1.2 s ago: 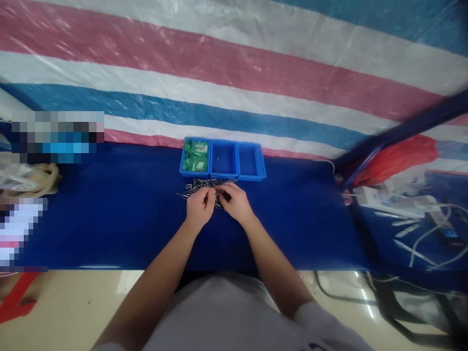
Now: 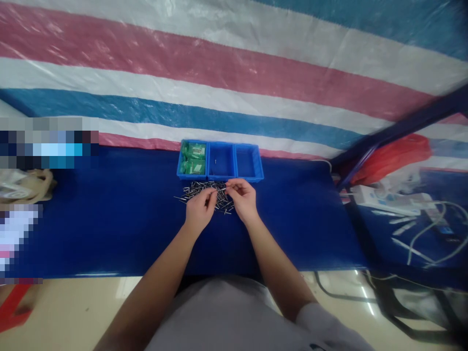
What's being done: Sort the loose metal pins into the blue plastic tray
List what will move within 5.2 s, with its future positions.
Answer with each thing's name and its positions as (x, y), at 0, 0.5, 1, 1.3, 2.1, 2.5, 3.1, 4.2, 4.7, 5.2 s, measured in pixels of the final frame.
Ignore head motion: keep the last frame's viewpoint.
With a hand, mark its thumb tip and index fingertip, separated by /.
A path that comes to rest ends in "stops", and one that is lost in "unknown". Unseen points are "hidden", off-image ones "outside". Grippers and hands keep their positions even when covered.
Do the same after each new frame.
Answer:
right hand: (227, 188)/(229, 183) (222, 190)/(225, 187) (223, 190)/(226, 187) (223, 190)/(226, 187) (222, 191)/(224, 187) (218, 194)/(218, 190) (222, 189)/(224, 188) (224, 189)/(224, 187) (225, 187)/(224, 186) (230, 183)/(229, 179)

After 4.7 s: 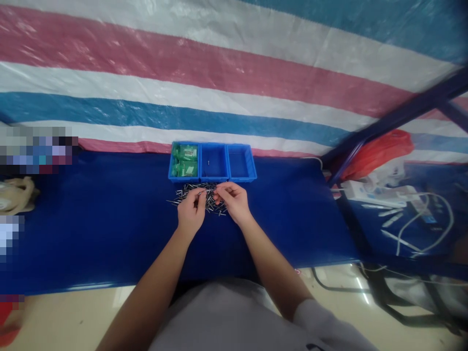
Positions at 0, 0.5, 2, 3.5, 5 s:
thin metal pin: (211, 190) (217, 184) (212, 153) stops

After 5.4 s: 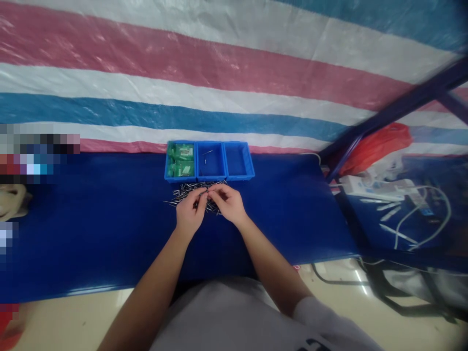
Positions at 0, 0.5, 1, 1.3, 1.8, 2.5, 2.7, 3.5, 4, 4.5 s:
thin metal pin: (208, 191) (206, 192) (208, 192) (214, 187) (226, 183) (240, 163) stops
thin metal pin: hidden hidden hidden hidden hidden hidden hidden (219, 189) (218, 189) (209, 190)
right hand: (210, 192)/(208, 190) (208, 193)/(207, 188) (209, 193)/(209, 190) (219, 185)/(218, 182) (225, 178)/(227, 179) (229, 182)/(225, 180) (231, 185)/(226, 184) (223, 194)/(216, 186) (218, 192)/(217, 182) (215, 193)/(217, 187)

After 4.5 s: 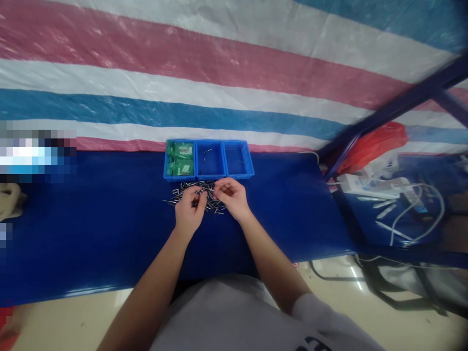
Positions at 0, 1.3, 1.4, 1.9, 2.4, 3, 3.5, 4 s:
left hand: (206, 195)/(201, 188) (200, 193)/(200, 191) (199, 193)/(200, 191) (197, 193)/(200, 191) (199, 193)/(200, 191) (207, 196)/(207, 188) (203, 194)/(204, 197) (201, 195)/(205, 197)
right hand: (214, 192)/(216, 186) (207, 194)/(207, 188) (209, 192)/(208, 187) (221, 183)/(216, 181) (221, 182)/(216, 188) (208, 193)/(213, 196) (210, 191)/(207, 190) (216, 187)/(211, 187)

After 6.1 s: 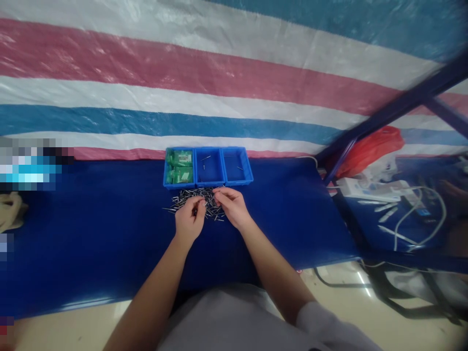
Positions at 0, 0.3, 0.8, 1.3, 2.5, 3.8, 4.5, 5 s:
thin metal pin: (212, 194) (209, 197) (209, 197) (209, 197) (211, 197) (209, 158) stops
right hand: (215, 193)/(214, 191) (212, 197)/(210, 193) (211, 197)/(210, 193) (212, 197)/(211, 194) (214, 195)/(213, 192) (214, 194)/(211, 188) (211, 199)/(204, 195) (208, 198)/(207, 191)

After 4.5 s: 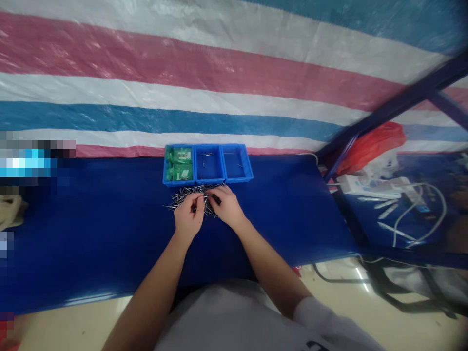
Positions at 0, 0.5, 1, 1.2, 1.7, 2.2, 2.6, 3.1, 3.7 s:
right hand: (211, 196)/(203, 193) (208, 196)/(206, 189) (211, 192)/(215, 184) (211, 192)/(215, 187) (208, 195)/(209, 191) stops

